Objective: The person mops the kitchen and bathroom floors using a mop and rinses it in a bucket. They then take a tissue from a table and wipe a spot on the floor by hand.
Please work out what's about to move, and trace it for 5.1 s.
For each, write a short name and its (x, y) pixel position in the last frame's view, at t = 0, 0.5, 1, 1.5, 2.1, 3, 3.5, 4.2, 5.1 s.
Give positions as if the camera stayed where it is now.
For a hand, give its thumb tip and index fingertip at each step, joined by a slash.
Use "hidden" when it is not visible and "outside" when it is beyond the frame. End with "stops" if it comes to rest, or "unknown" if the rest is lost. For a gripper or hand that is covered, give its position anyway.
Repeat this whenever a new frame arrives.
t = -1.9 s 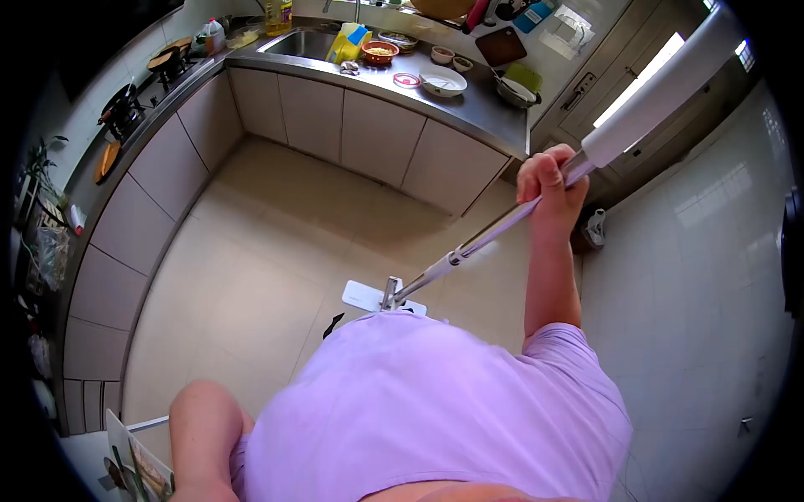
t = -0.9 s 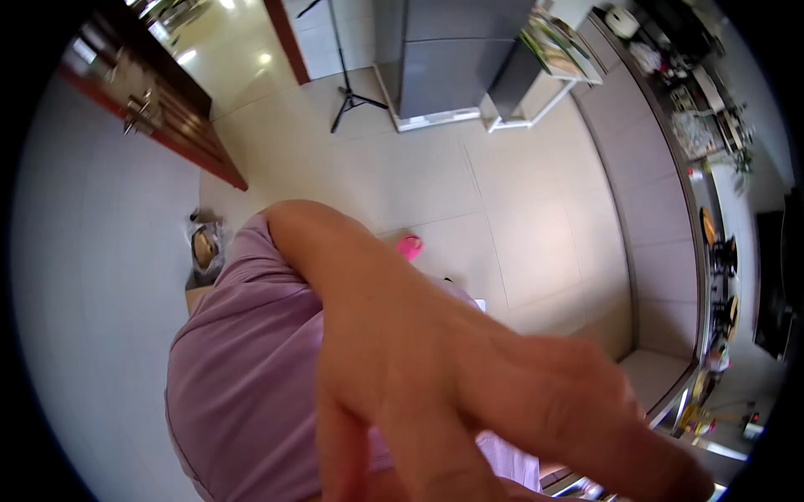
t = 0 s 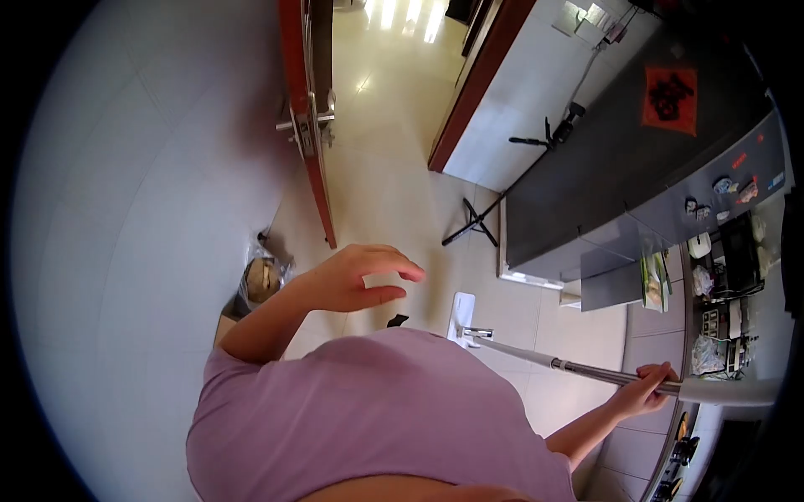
white flat mop with metal pole: (578, 369) (516, 96) outside outside (463, 1) (502, 22) (522, 43) (550, 51) (591, 69)
left hand: (401, 298)/(421, 278) (350, 99)/(345, 99) (347, 39)/(345, 41) (354, 10)/(353, 8) (402, 14)/(401, 14) (453, 22)/(453, 22) (493, 36)/(494, 38) (524, 47)/(524, 49) (562, 70)/(562, 72)
right hand: (669, 363)/(660, 365) (555, 76)/(555, 78) outside outside outside (512, 20)/(512, 22) (533, 41)/(533, 42) (560, 51)/(559, 51) (600, 70)/(600, 71)

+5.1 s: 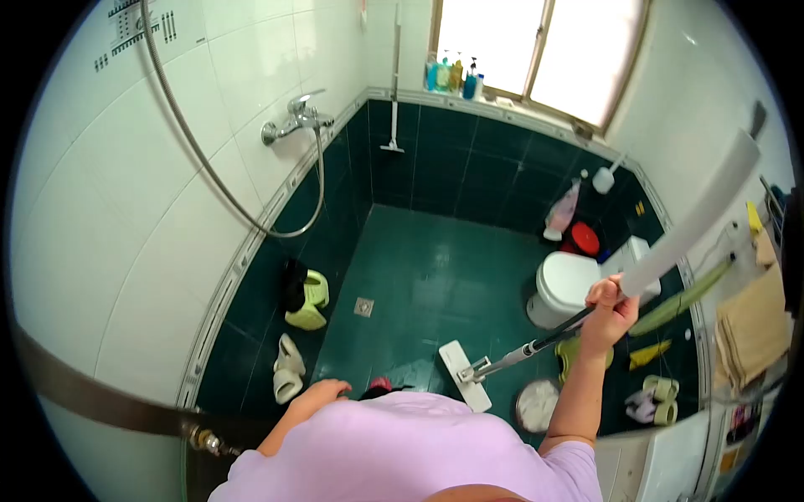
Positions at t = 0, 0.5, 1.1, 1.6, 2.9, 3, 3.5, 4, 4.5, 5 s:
white flat mop with metal pole: (543, 343) (464, 137) (437, 83) hidden (457, 47) (462, 47) (583, 98) (668, 216) (657, 249) (649, 246)
left hand: (345, 398)/(349, 390) (331, 269)/(332, 265) (366, 203)/(363, 203) unknown
right hand: (611, 283)/(610, 281) (490, 84)/(488, 91) (459, 33)/(454, 40) unknown

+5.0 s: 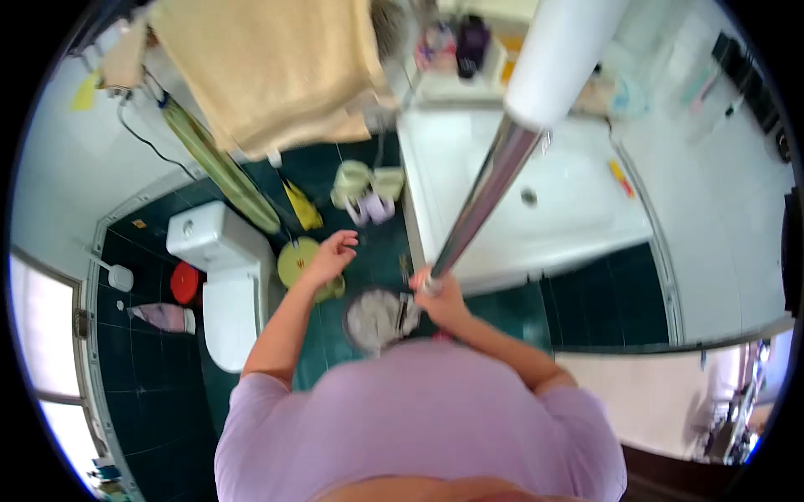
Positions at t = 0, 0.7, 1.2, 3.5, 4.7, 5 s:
white flat mop with metal pole: (440, 270) (463, 204) (425, 168) (403, 154) stops
dark gray hair dryer cord: (382, 141) (413, 91) (329, 68) (266, 232) (397, 198) (397, 179)
left hand: (352, 247)/(355, 229) (401, 132)/(399, 126) (328, 105)/(343, 101) (299, 144)/(302, 138) (384, 211)/(373, 199) (384, 204)/(369, 195)
right hand: (417, 284)/(416, 272) (419, 227)/(426, 218) (401, 179)/(408, 180) (396, 125)/(413, 127) (399, 142)/(411, 136) (400, 141)/(414, 135)

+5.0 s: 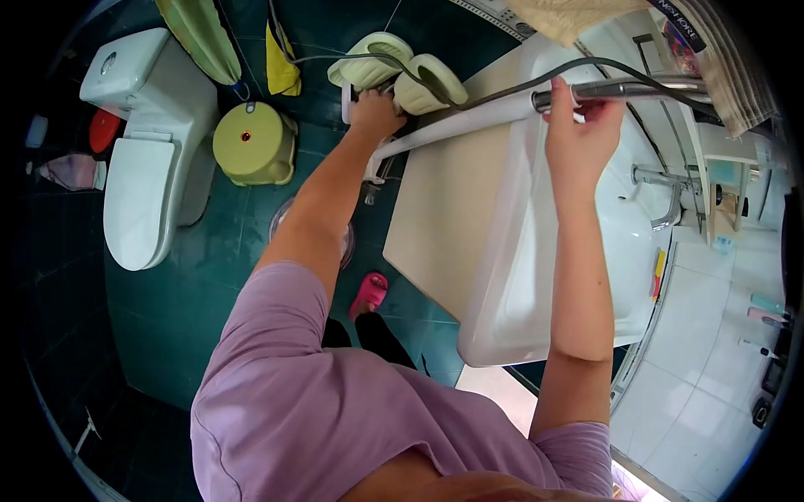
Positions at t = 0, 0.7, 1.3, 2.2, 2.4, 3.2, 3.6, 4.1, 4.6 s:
white flat mop with metal pole: (540, 102) (543, 52) (548, 37) hidden hidden hidden hidden hidden hidden
left hand: (404, 122)/(387, 95) (397, 117)/(395, 106) (374, 166)/(378, 140) (351, 307)/(358, 288) (364, 330)/(370, 316) (524, 416)/(523, 410) (549, 436)/(548, 432) (570, 426)/(570, 421) (588, 420)/(587, 415)
right hand: (555, 81)/(579, 90) (557, 29)/(575, 30) (558, 39)/(581, 34) unknown

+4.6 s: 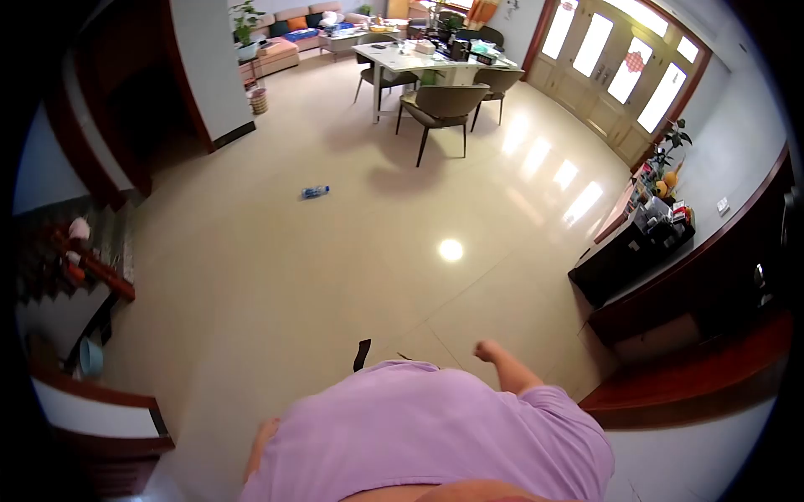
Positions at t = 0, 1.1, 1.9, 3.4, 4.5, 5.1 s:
white paper tissue: hidden hidden hidden (341, 53) (264, 186) hidden
left hand: (283, 424)/(279, 417) (325, 151)/(322, 152) (343, 108)/(340, 111) (359, 65)/(347, 62) (335, 183)/(333, 186) (71, 267)/(57, 270)
right hand: (474, 355)/(477, 355) (436, 131)/(438, 136) (408, 58)/(409, 59) (348, 55)/(343, 55) (256, 178)/(261, 183) (185, 260)/(186, 262)

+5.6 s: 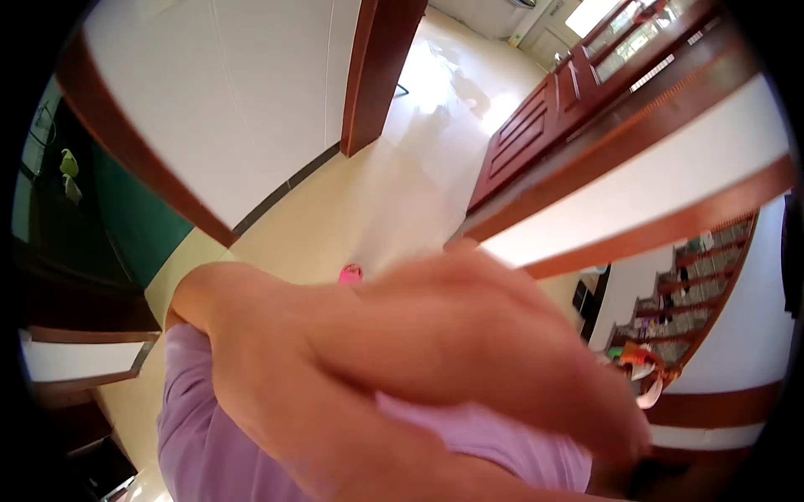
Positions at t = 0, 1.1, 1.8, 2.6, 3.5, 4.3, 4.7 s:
white paper tissue: hidden (495, 72) outside outside (454, 20) (452, 35) (457, 38)
left hand: (488, 440)/(514, 436) (456, 23)/(456, 24) outside outside (452, 20)/(453, 20) (455, 37)/(452, 36) (444, 31)/(442, 31)
right hand: (439, 277)/(437, 270) (501, 75)/(499, 76) (493, 1)/(491, 2) outside (456, 20)/(456, 20) (455, 36)/(453, 34) (460, 39)/(458, 38)

